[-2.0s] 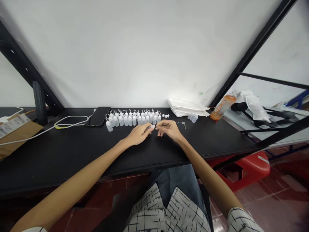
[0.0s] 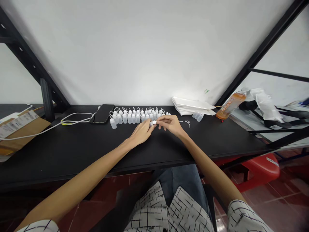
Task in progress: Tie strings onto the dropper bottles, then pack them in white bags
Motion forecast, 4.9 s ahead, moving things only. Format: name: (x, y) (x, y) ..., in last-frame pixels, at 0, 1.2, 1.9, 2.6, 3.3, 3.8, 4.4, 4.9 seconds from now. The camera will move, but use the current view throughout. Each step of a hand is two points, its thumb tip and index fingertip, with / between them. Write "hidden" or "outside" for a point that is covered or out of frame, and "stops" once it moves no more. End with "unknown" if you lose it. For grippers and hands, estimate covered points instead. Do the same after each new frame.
left hand: (155, 125)/(152, 128) (156, 127)/(157, 120) (155, 126)/(157, 124) (155, 127)/(156, 125) (155, 127)/(157, 125) (155, 127)/(157, 125) (157, 128)/(158, 127) (157, 128)/(156, 128)

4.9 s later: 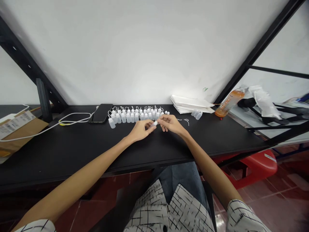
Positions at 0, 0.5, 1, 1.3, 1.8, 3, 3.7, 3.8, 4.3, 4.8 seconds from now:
translucent dropper bottle: (152, 125) (149, 122) (150, 125) (150, 126) (150, 126) (151, 129) (152, 129) (152, 128) (148, 121) (121, 126)
white needle-tip cap: (155, 123) (152, 121) (153, 124) (153, 125) (153, 125) (153, 128) (155, 127) (155, 127) (151, 119) (122, 121)
white looped string: hidden (157, 122) (157, 125) (156, 127) (156, 127) (156, 130) (156, 131) (157, 129) (152, 120) (123, 118)
left hand: (156, 127)/(155, 127) (151, 122)/(152, 126) (154, 124)/(153, 127) (154, 125)/(152, 128) (154, 125)/(153, 129) (154, 128)/(153, 131) (155, 127)/(153, 131) (155, 127)/(154, 131) (151, 118)/(150, 127) (102, 88)/(118, 100)
right hand: (157, 122)/(159, 124) (159, 121)/(158, 120) (159, 123)/(155, 120) (158, 124)/(154, 118) (158, 124)/(155, 118) (159, 128)/(154, 123) (158, 127)/(154, 121) (158, 126)/(155, 120) (153, 119)/(154, 120) (125, 118)/(123, 121)

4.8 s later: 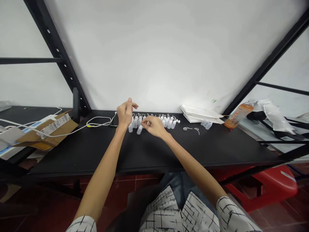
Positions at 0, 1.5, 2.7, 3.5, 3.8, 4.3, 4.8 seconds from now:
white needle-tip cap: (141, 126) (135, 125) stops
white looped string: (142, 123) (133, 122) stops
translucent dropper bottle: (209, 126) (211, 125) (179, 131) (175, 133) (176, 134) (172, 132) (173, 133)
left hand: (130, 98)/(139, 107) (169, 130)/(162, 136) (181, 133)/(179, 136) (178, 134)/(177, 136) (179, 135)/(177, 137) (174, 133)/(169, 136) (175, 134)/(170, 136)
right hand: (144, 124)/(142, 126) (211, 122)/(215, 121) (183, 127)/(182, 130) (175, 123)/(173, 124) (180, 124)/(177, 122) (186, 129)/(186, 129) (186, 129)/(188, 130)

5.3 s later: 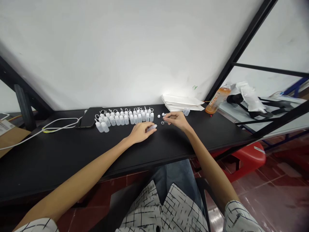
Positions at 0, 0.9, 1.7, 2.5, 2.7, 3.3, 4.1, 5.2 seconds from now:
white looped string: (164, 122) (158, 127) stops
left hand: (156, 129)/(155, 128) (156, 130)/(155, 130) (154, 129)/(156, 130) (154, 120)/(154, 126) (154, 120)/(153, 125) (152, 120)/(153, 124) (153, 123)/(154, 122) (155, 128)/(157, 125)
right hand: (164, 119)/(165, 119) (158, 127)/(158, 125) (156, 129)/(154, 128) (156, 127)/(155, 125) (156, 126)/(154, 125) (157, 126)/(154, 122) (156, 126)/(152, 125) (157, 128)/(155, 126)

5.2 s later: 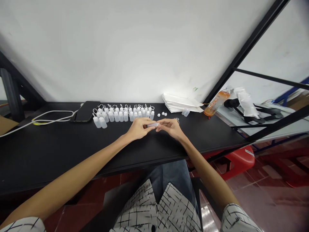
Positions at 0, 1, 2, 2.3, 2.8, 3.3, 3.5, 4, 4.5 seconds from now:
translucent dropper bottle: (153, 125) (154, 123) (162, 133) (158, 125) (150, 122) (148, 123) (147, 126) (147, 119) (148, 125)
white looped string: (157, 126) (158, 125) (166, 135) (165, 125) (154, 118) (156, 117) (152, 117) (148, 115) hidden
white needle-tip cap: (166, 114) (166, 114) (166, 114) (166, 114) (166, 114) (164, 111) (155, 120) (153, 119) (152, 122)
left hand: (155, 126)/(158, 124) (155, 125)/(158, 124) (157, 131)/(163, 131) (154, 126)/(157, 123) (153, 122)/(154, 120) (153, 119)/(150, 123) (154, 119)/(152, 121) (153, 118)/(150, 120) (152, 117)/(149, 121)
right hand: (158, 127)/(155, 124) (159, 125)/(155, 124) (158, 126)/(157, 126) (161, 120)/(158, 122) (169, 112)/(167, 110) (166, 109)/(165, 111) (157, 117)/(157, 119) (154, 117)/(155, 118) (153, 120)/(152, 122)

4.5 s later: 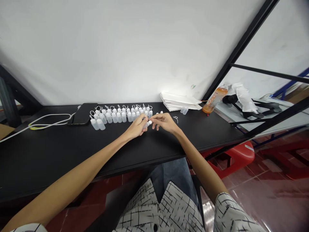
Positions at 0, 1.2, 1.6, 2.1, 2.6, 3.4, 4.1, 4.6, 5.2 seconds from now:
right hand: (151, 120)/(150, 122) (147, 125)/(153, 130) (148, 125)/(150, 125) (147, 126)/(150, 127) (147, 125)/(149, 127) (148, 125)/(151, 129) (152, 119)/(152, 117) stops

